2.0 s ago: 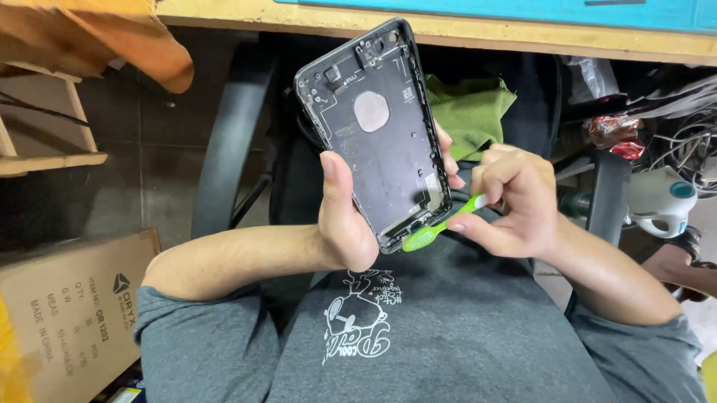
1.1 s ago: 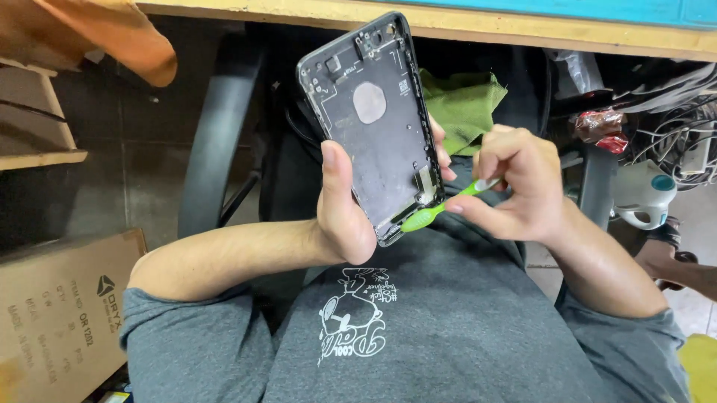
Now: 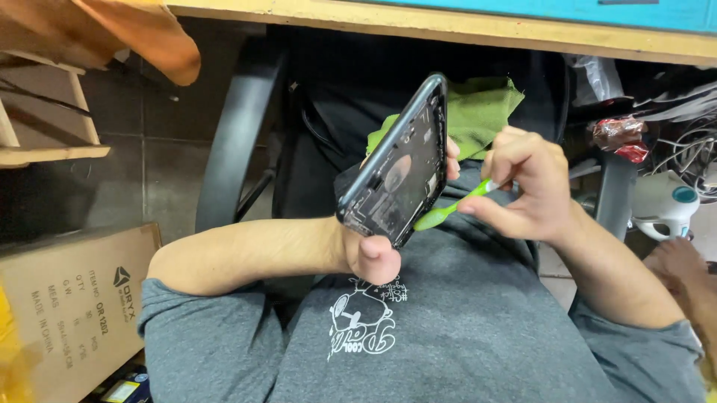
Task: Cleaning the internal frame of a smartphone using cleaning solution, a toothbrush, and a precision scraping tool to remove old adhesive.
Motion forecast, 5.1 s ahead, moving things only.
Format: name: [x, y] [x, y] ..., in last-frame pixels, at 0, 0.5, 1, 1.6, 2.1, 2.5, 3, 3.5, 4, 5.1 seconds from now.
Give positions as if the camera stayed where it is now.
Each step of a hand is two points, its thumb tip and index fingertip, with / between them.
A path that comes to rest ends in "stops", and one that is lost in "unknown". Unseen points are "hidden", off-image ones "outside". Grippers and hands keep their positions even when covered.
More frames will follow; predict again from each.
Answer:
black smartphone rear housing: [401, 170] [384, 168] [334, 122] [325, 117] [326, 112] [368, 125] [348, 105] [352, 96] [345, 91] [333, 96]
green toothbrush: [462, 204] [452, 218] [447, 217] [436, 226] [434, 219] [428, 216] [429, 211] [428, 205] [433, 205] [428, 213]
left hand: [369, 249]/[438, 162] [358, 250]/[442, 159] [285, 187]/[407, 113] [292, 188]/[400, 101] [292, 181]/[397, 95] [321, 180]/[412, 101] [294, 159]/[403, 82] [299, 131]/[399, 74] [294, 128]/[401, 73] [283, 132]/[397, 76]
right hand: [466, 193]/[508, 168] [451, 214]/[495, 189] [450, 218]/[452, 212] [425, 227]/[440, 221] [422, 221]/[438, 215] [417, 220]/[433, 214] [420, 214]/[436, 209] [419, 204]/[435, 199] [421, 205]/[438, 200] [421, 218]/[437, 215]

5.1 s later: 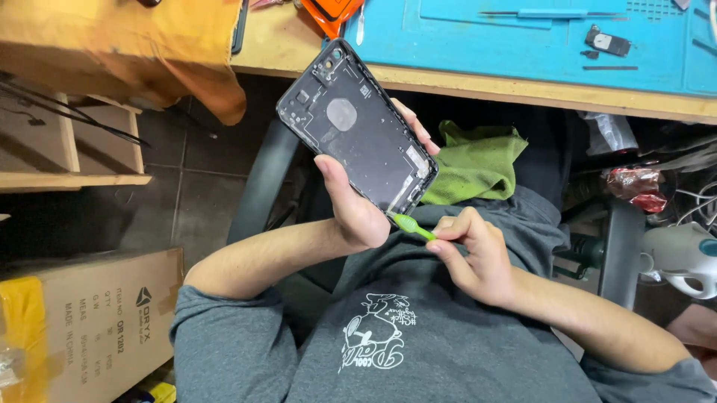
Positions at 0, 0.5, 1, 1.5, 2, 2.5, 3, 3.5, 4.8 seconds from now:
black smartphone rear housing: [358, 132] [382, 146] [375, 147] [334, 128] [375, 145] [401, 163] [418, 155] [408, 135] [433, 167]
green toothbrush: [437, 240] [436, 237] [435, 242] [461, 231] [500, 217] [521, 259] [495, 247] [509, 206] [504, 50]
left hand: [319, 157]/[410, 119] [338, 174]/[421, 128] [326, 176]/[412, 124] [282, 154]/[388, 114] [319, 128]/[423, 134] [349, 133]/[447, 160] [381, 127]/[452, 151] [369, 115]/[436, 114] [384, 127]/[476, 177]
right hand: [431, 243]/[445, 242] [432, 241]/[446, 239] [430, 244]/[444, 242] [462, 234]/[476, 230] [505, 220]/[499, 207] [478, 248]/[490, 234] [477, 223]/[451, 203] [500, 204]/[487, 197] outside/[687, 11]

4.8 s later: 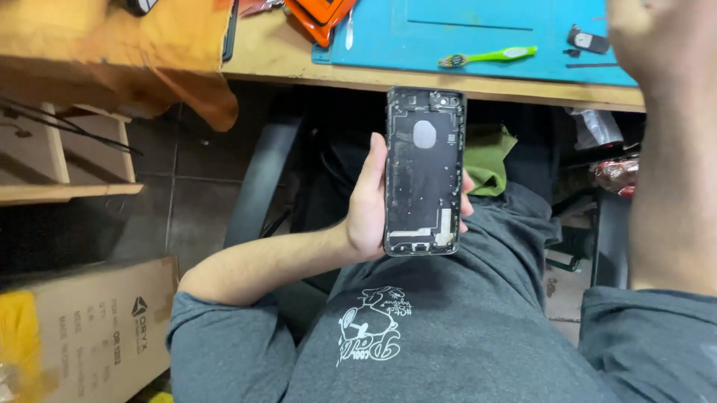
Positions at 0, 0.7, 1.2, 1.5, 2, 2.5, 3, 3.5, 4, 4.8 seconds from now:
black smartphone rear housing: [425, 171] [451, 258] [454, 266] [448, 264] [448, 264] [450, 267] [457, 275] stops
blue precision scraping tool: hidden [529, 308] [509, 329] [502, 332] [504, 336] [503, 334] [505, 326] stops
left hand: [375, 134]/[467, 180] [431, 214]/[483, 283] [438, 224]/[478, 288] [435, 226]/[467, 292] [437, 226]/[469, 289] [435, 229]/[476, 289] [441, 232]/[493, 286] [435, 233]/[496, 292] [437, 235]/[493, 288] [437, 234]/[491, 296]
right hand: outside/[660, 15] [505, 315]/[517, 309] [502, 342]/[503, 331] [496, 342]/[494, 331] [499, 347]/[495, 341] [502, 346]/[496, 335] [498, 336]/[497, 331] [496, 338]/[496, 330] [494, 333]/[499, 325] [485, 333]/[495, 330]

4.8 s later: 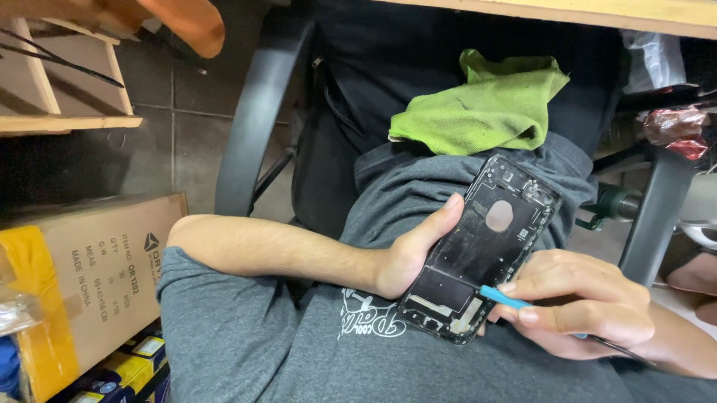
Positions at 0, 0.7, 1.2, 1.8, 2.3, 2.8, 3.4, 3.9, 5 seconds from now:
blue precision scraping tool: [532, 311] [525, 325] [512, 341] [515, 340] [525, 346] [545, 310] [570, 265] [582, 266] [579, 252]
left hand: [461, 196]/[520, 274] [461, 195]/[506, 285] [472, 195]/[496, 284] [474, 193]/[502, 279] [475, 193]/[500, 287] [465, 196]/[519, 274] [447, 194]/[518, 291] stops
right hand: [507, 316]/[521, 316] [507, 329]/[512, 332] [509, 351]/[499, 347] [506, 348]/[504, 349] [512, 354]/[515, 350] [509, 329]/[512, 326] [533, 260]/[560, 270] [552, 264]/[571, 271] [543, 246]/[570, 257]

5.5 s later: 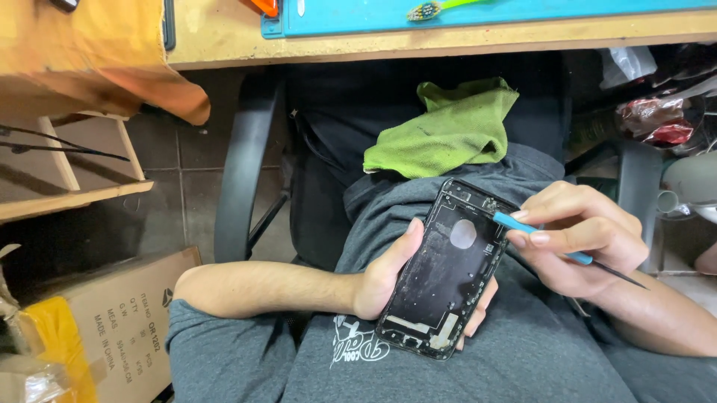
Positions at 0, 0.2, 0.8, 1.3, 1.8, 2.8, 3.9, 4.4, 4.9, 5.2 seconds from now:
blue precision scraping tool: [542, 237] [538, 243] [541, 245] [538, 251] [554, 240] [558, 235] [578, 239] [570, 249] [570, 251] [568, 256]
left hand: [416, 219]/[486, 303] [417, 221]/[488, 309] [418, 223]/[488, 308] [418, 224]/[489, 306] [419, 225]/[494, 299] [418, 227]/[489, 310] [431, 268]/[480, 175] [435, 270]/[507, 279] [433, 267]/[498, 192] [433, 271]/[507, 220]
right hand: [511, 233]/[534, 245] [510, 241]/[529, 247] [512, 243]/[533, 249] [511, 249]/[530, 255] [523, 233]/[551, 246] [527, 233]/[554, 243] [531, 239]/[560, 250] [523, 247]/[556, 257] [522, 250]/[553, 259] [519, 254]/[553, 265]

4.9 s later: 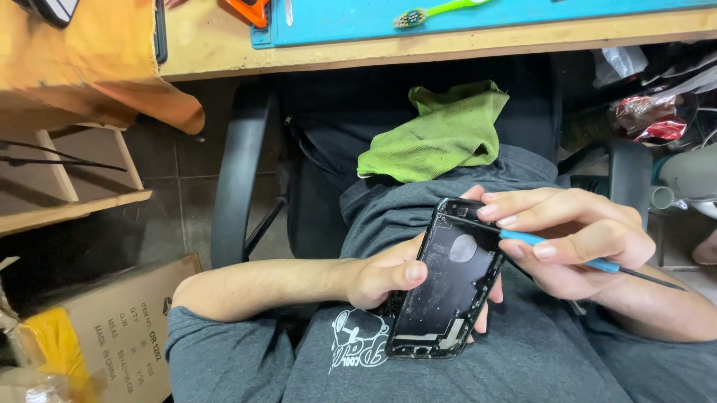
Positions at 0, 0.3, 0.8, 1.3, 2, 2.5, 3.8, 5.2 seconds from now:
blue precision scraping tool: [558, 250] [556, 255] [557, 255] [558, 258] [562, 256] [562, 255] [507, 330] [516, 231]
left hand: [423, 270]/[488, 193] [423, 273]/[497, 220] [422, 273]/[494, 289] [426, 271]/[500, 265] [422, 268]/[497, 248] [426, 266]/[497, 282] [420, 241]/[473, 233] [435, 225]/[487, 280]
right hand: [511, 250]/[540, 259] [509, 254]/[541, 264] [511, 253]/[539, 263] [510, 254]/[540, 268] [516, 246]/[545, 269] [513, 247]/[542, 265] [466, 324]/[480, 334] [470, 254]/[518, 218]

